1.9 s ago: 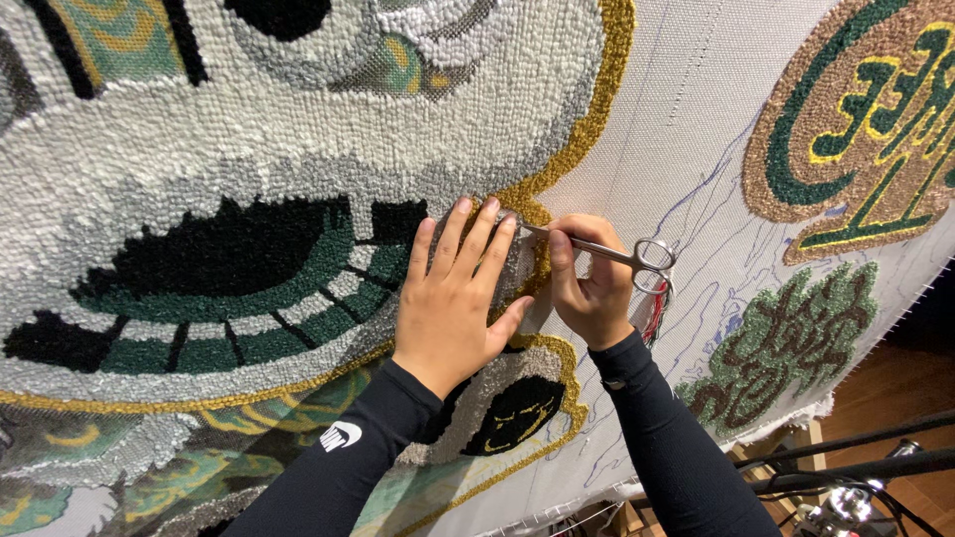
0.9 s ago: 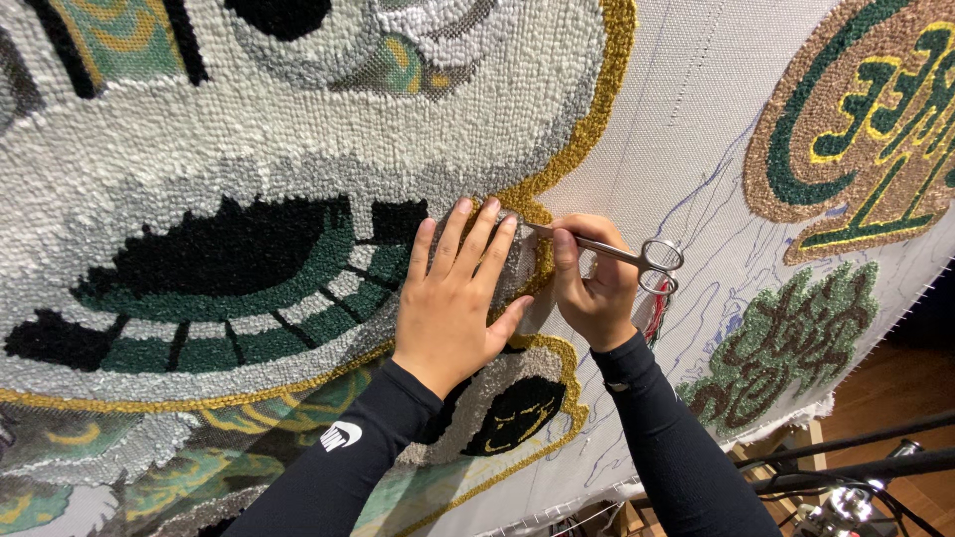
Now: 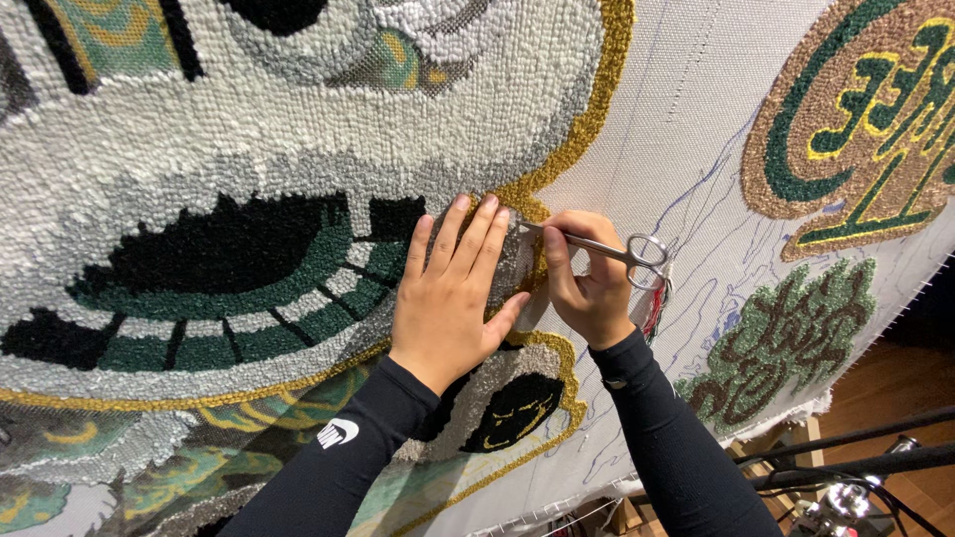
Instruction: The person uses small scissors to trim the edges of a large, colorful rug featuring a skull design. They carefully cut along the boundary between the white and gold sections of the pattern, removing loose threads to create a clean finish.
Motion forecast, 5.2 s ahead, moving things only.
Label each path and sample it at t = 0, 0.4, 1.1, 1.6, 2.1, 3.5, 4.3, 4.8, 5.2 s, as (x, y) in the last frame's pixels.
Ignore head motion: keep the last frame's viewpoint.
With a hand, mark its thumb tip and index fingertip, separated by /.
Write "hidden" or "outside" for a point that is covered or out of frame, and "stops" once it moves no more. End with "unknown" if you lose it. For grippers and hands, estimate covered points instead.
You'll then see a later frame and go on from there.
small silver scissors: (601, 249) (594, 252) (598, 251) (582, 245) (592, 251) (582, 248) (580, 251) (589, 252) (600, 257)
right hand: (551, 234)/(552, 224) (540, 235)/(543, 230) (543, 234)/(546, 229) (534, 230)/(534, 225) (542, 236)/(543, 230) (534, 234)/(537, 229) (531, 236)/(536, 230) (539, 235)/(542, 229) (548, 238)/(549, 232)

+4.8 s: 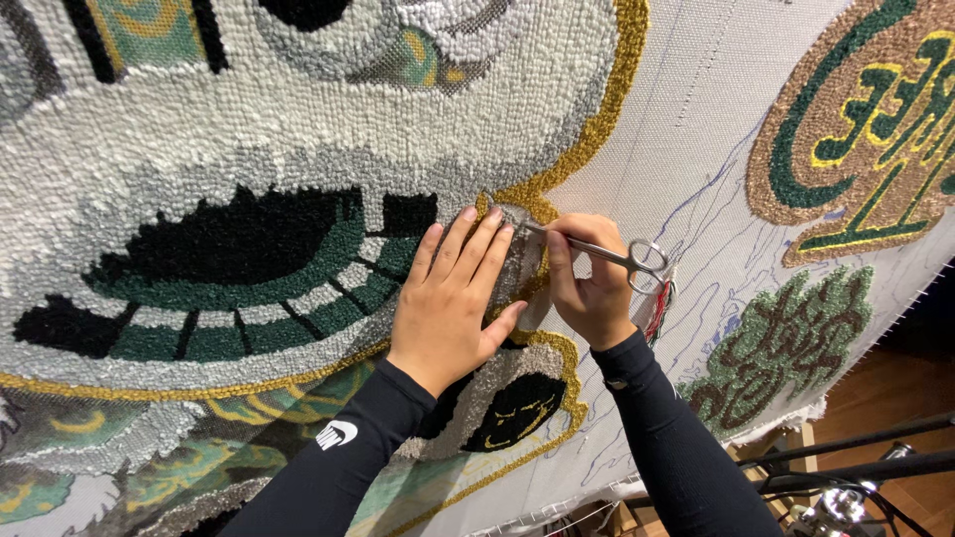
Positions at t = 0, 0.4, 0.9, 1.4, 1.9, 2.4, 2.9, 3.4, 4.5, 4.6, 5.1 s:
small silver scissors: (600, 252) (611, 257) (597, 255) (603, 253) (615, 260) (611, 264) (613, 265) (607, 261) (598, 262) (614, 266) (611, 266)

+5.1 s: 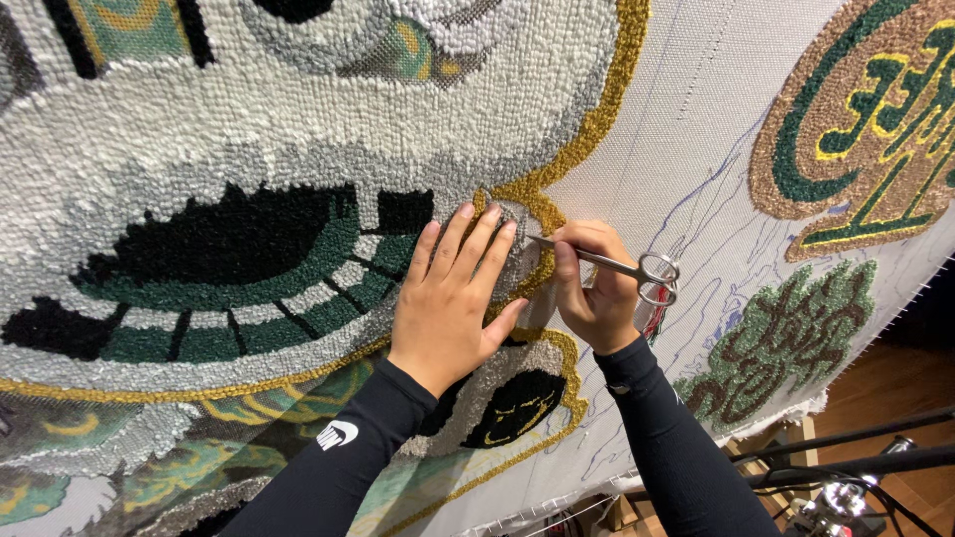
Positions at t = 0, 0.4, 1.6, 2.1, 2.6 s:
small silver scissors: (609, 263) (612, 264) (619, 272) (637, 282) (646, 297)
left hand: (521, 302)/(510, 224) (522, 303)/(510, 224) (519, 302)/(509, 223) (519, 305)/(527, 241) (522, 289)/(504, 216)
right hand: (557, 245)/(559, 236) (558, 246)/(560, 235) (570, 254)/(569, 245) (603, 272)/(589, 270) (620, 283)/(602, 280)

